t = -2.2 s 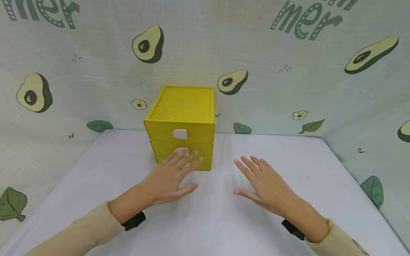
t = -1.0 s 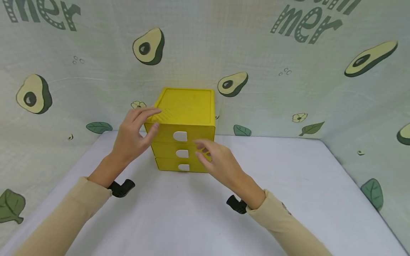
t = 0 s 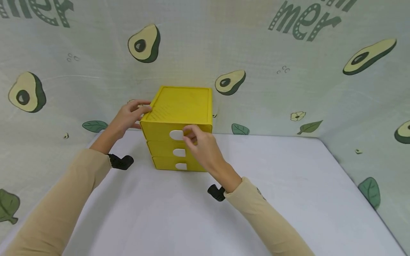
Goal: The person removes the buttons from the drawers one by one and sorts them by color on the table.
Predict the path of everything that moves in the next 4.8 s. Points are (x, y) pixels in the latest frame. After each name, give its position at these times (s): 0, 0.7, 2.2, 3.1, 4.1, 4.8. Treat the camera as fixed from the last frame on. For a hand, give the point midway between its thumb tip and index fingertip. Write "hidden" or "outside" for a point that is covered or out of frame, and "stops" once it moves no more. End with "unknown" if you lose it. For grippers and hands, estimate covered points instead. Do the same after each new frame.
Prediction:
yellow plastic drawer with white handle: (176, 133) (176, 133) (173, 142) (170, 149) (169, 153) (169, 156)
right hand: (183, 136) (180, 134) (176, 153) (173, 169) (172, 176) (170, 182)

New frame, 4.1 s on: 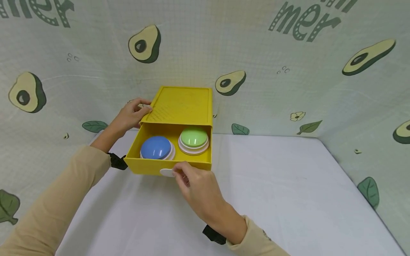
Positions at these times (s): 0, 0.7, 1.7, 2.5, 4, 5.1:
green button with white base: (193, 140) (193, 140) (193, 140) (193, 140) (191, 145) (187, 148)
right hand: (173, 176) (172, 182) (173, 184) (193, 166) (182, 152) (178, 155)

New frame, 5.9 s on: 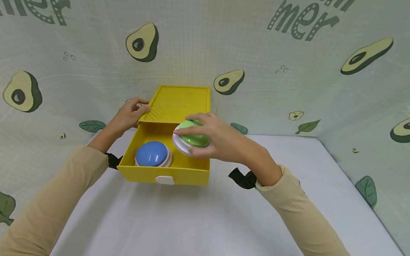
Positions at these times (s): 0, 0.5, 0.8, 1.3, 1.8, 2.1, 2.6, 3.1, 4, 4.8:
green button with white base: (192, 137) (209, 136) (221, 138) (233, 143) (232, 152) (230, 155) (227, 158) stops
right hand: (183, 144) (201, 142) (216, 143) (229, 147) (227, 155) (225, 157) (223, 160) (221, 161) (220, 161) (220, 152)

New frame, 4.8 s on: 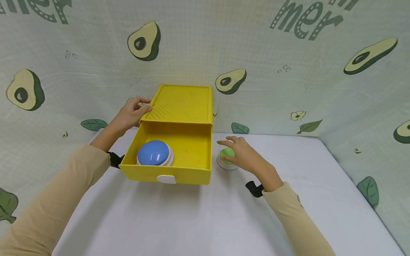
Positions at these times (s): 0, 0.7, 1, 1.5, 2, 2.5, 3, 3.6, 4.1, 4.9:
right hand: (221, 152) (215, 140) (192, 145) (165, 147) (153, 149) (155, 154) (154, 154) (154, 154) (154, 151) (157, 146)

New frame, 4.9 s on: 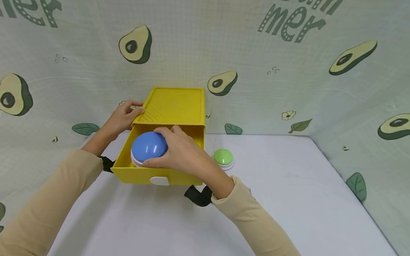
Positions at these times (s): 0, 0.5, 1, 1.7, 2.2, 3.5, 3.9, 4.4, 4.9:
blue button with white base: (151, 149) (167, 143) (187, 142) (222, 142) (240, 148) (248, 157) stops
right hand: (148, 148) (166, 142) (188, 141) (228, 142) (245, 148) (254, 156) (253, 158) stops

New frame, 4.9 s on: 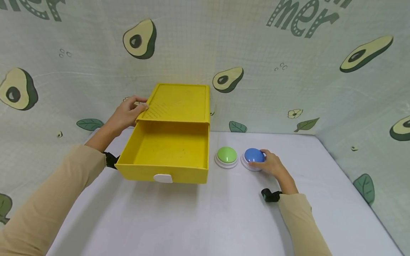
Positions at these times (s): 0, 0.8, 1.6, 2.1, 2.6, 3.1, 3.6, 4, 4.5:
right hand: (259, 158) (260, 159) (259, 155) (252, 150) (230, 159) (185, 187) (166, 186) (166, 182) (167, 178)

